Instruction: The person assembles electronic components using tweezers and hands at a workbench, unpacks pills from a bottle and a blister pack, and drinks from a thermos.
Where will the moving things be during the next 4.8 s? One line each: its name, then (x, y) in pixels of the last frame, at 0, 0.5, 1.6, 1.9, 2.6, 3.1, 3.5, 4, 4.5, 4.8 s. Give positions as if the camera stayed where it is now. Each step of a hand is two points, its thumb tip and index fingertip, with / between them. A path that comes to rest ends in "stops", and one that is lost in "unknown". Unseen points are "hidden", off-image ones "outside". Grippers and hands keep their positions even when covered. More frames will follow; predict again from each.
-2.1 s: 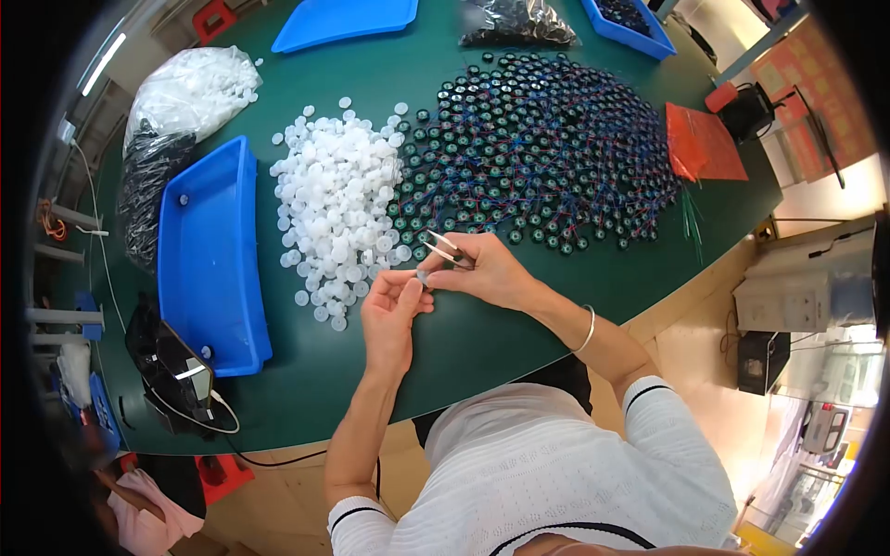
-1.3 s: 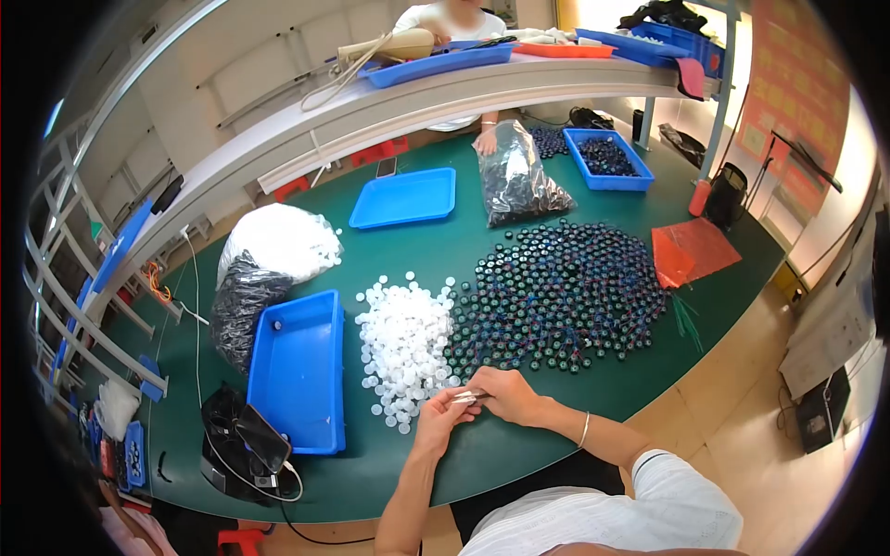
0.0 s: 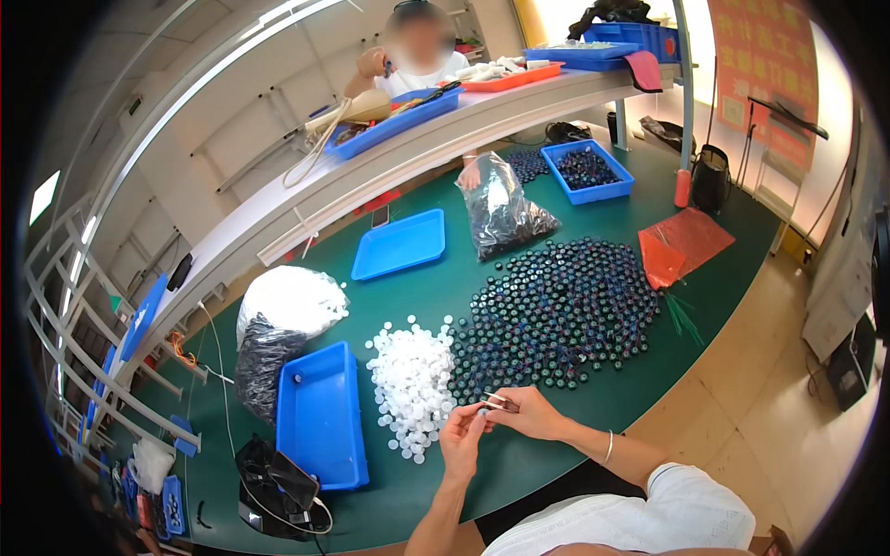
metal tweezers: (499, 403) (486, 423) (490, 409) (490, 422) (526, 388) (520, 398) (518, 398) (519, 400) (503, 418) (506, 421)
left hand: (483, 417)/(483, 405) (482, 421)/(480, 409) (471, 421)/(469, 412) (469, 418)/(468, 410) (463, 419)/(458, 409) (462, 420)/(457, 409) (467, 421)/(461, 408) (471, 421)/(467, 410) (484, 425)/(485, 417) (486, 426)/(491, 421)
right hand: (489, 415)/(489, 412) (488, 423)/(484, 417) (481, 423)/(478, 412) (480, 423)/(474, 415) (503, 395)/(500, 401) (501, 402)/(499, 409) (501, 406)/(498, 411) (500, 409)/(499, 411) (494, 428)/(492, 417) (497, 427)/(495, 420)

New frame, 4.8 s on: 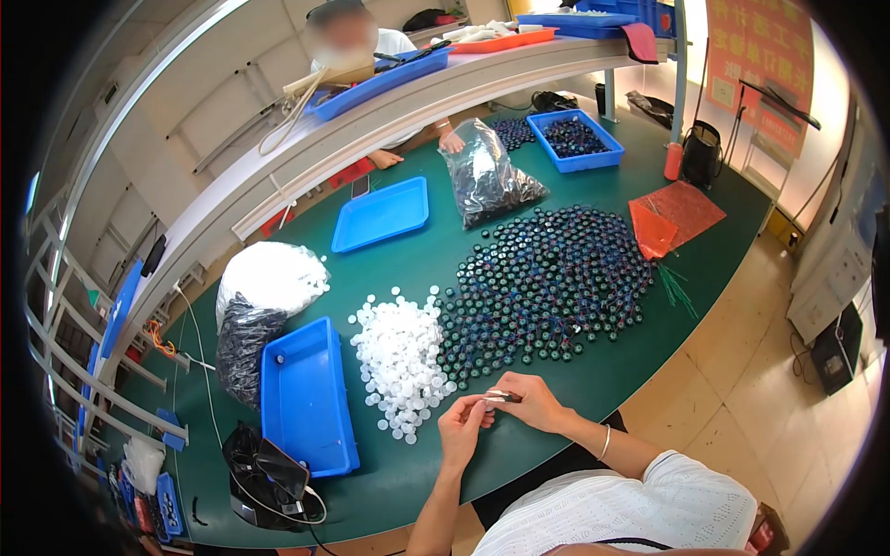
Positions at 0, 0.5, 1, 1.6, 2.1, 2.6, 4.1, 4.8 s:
metal tweezers: (502, 396) (602, 298) (649, 189) (641, 174) (527, 101) (506, 112) (503, 369) (491, 397)
right hand: (493, 403)/(491, 396) (589, 305)/(587, 313) (649, 197)/(654, 197) (649, 178)/(651, 179) (515, 104)/(519, 111) (495, 118)/(497, 124) (497, 390)/(488, 381) (491, 397)/(487, 391)

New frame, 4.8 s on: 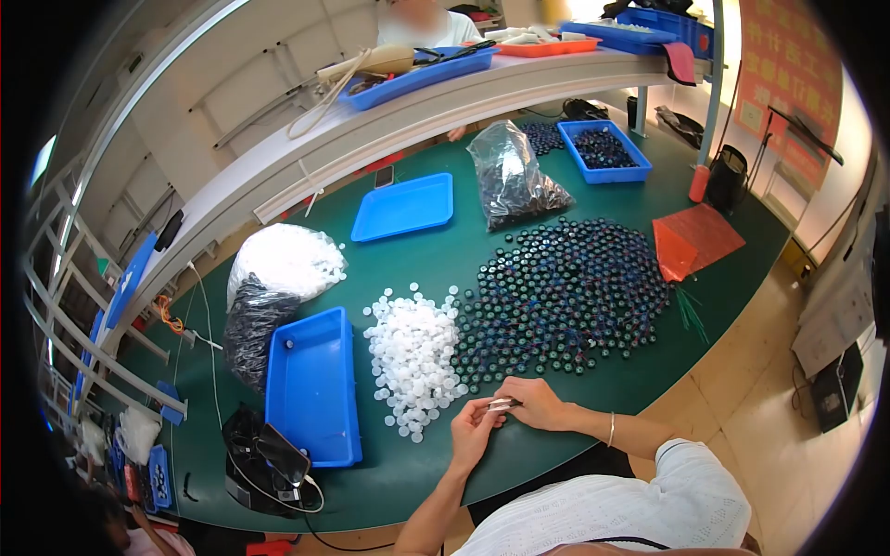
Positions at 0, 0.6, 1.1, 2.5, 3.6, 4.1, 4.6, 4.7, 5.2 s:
metal tweezers: (503, 404) (482, 187) (473, 185) (489, 195) (490, 270) (508, 385) (550, 351) (563, 343) (528, 401)
right hand: (503, 404)/(500, 398) (470, 177)/(464, 178) (460, 175)/(459, 177) (482, 182)/(480, 190) (470, 297)/(468, 297) (481, 413)/(476, 405) (517, 363)/(518, 370) (526, 355)/(526, 360) (510, 415)/(502, 401)

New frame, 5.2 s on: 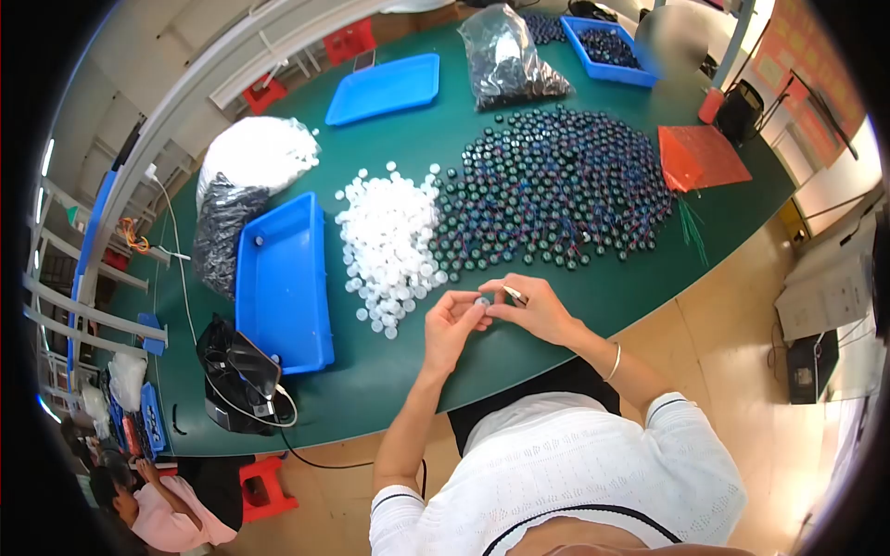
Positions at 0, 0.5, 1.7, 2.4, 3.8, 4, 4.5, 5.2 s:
metal tweezers: (515, 295) (550, 274) (492, 303) stops
small round capped component: (481, 303) (385, 302) (295, 298) stops
black handbag: (741, 114) (741, 114) (741, 114) (745, 105) (762, 201) (759, 228) (692, 270) (675, 273)
left hand: (479, 306)/(480, 297) (378, 304)/(378, 292) (254, 372)/(285, 364) (625, 308)/(639, 297) (654, 291)/(673, 265) (656, 272)/(669, 249) (587, 293)/(597, 271) (643, 314)/(641, 298)
right hand: (494, 310)/(486, 293) (513, 283)/(508, 280) (572, 266)/(568, 240) (753, 129)/(762, 112) (782, 218)/(787, 215) (777, 248)/(785, 246) (635, 313)/(641, 310) (703, 273)/(691, 261)

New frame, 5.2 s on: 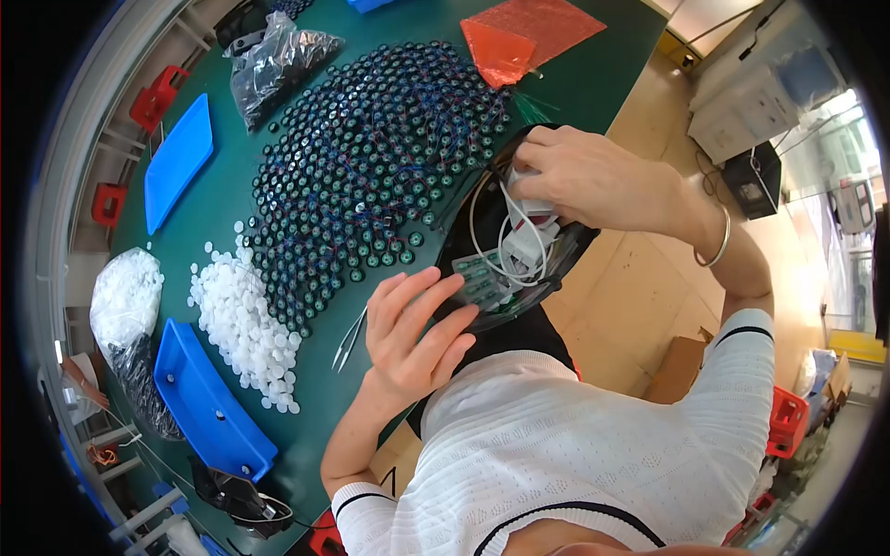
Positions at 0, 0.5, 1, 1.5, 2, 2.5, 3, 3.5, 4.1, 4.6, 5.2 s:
small white medicine box: (533, 195) (542, 207) (386, 363) (330, 409) (341, 402) (381, 392) (373, 384) (347, 393) stops
white pill bottle: hidden hidden hidden hidden hidden hidden (386, 379) (383, 367) (409, 406) (418, 414) (424, 415)
red bottle cap: hidden hidden hidden hidden hidden hidden (409, 371) (389, 362) (407, 412) (418, 423) (436, 412)
left hand: (474, 332)/(465, 309) (462, 333)/(454, 312) (440, 349)/(317, 327) (352, 405)/(299, 395) (358, 402)/(315, 385) (372, 402)/(353, 371) (391, 389)/(358, 369) (374, 390)/(328, 386) (421, 404)/(394, 390) (449, 416)/(432, 395) (444, 428)/(444, 390)
right hand: (562, 202)/(536, 196) (571, 192)/(551, 186) (433, 393)/(375, 338) (385, 405)/(357, 422) (370, 388)/(349, 379) (408, 388)/(388, 369) (420, 385)/(400, 357) (404, 367)/(378, 354) (408, 426)/(399, 401) (442, 438)/(408, 426) (452, 419)/(431, 419)

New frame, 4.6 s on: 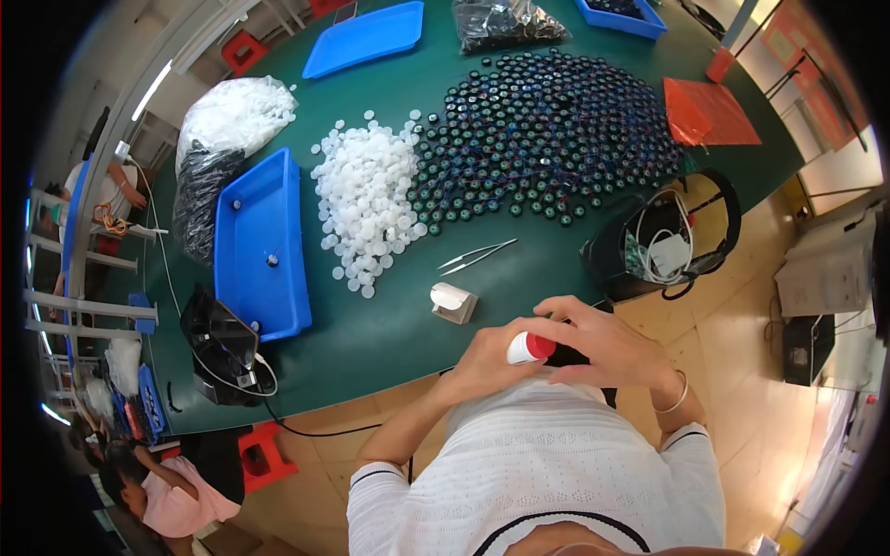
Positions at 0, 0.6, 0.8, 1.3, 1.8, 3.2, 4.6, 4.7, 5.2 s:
white pill bottle: (517, 349) (528, 351) (530, 356) (540, 338) (534, 328) (528, 294) (536, 269) stops
red bottle cap: (541, 345) (566, 341) (571, 346) (591, 319) (570, 329) (579, 308) (535, 309) (531, 308) (541, 298)
blister pack of green pills: (636, 257) (636, 257) (636, 257) (636, 257) (636, 257) (636, 257) (633, 252) (630, 257) (728, 233)
left hand: (547, 364)/(541, 338) (544, 369)/(556, 338) (545, 366)/(560, 350) (549, 361)/(559, 332) (535, 344)/(547, 312) (543, 304)/(534, 273) (529, 322)/(527, 299) (522, 322)/(521, 300) (538, 331)/(535, 313)
right hand: (548, 373)/(536, 340) (568, 358)/(558, 345) (572, 362)/(562, 352) (586, 336)/(587, 304) (578, 325)/(555, 316) (596, 306)/(568, 298) (645, 245)/(631, 222) (642, 258)/(626, 236) (736, 239)/(735, 223)

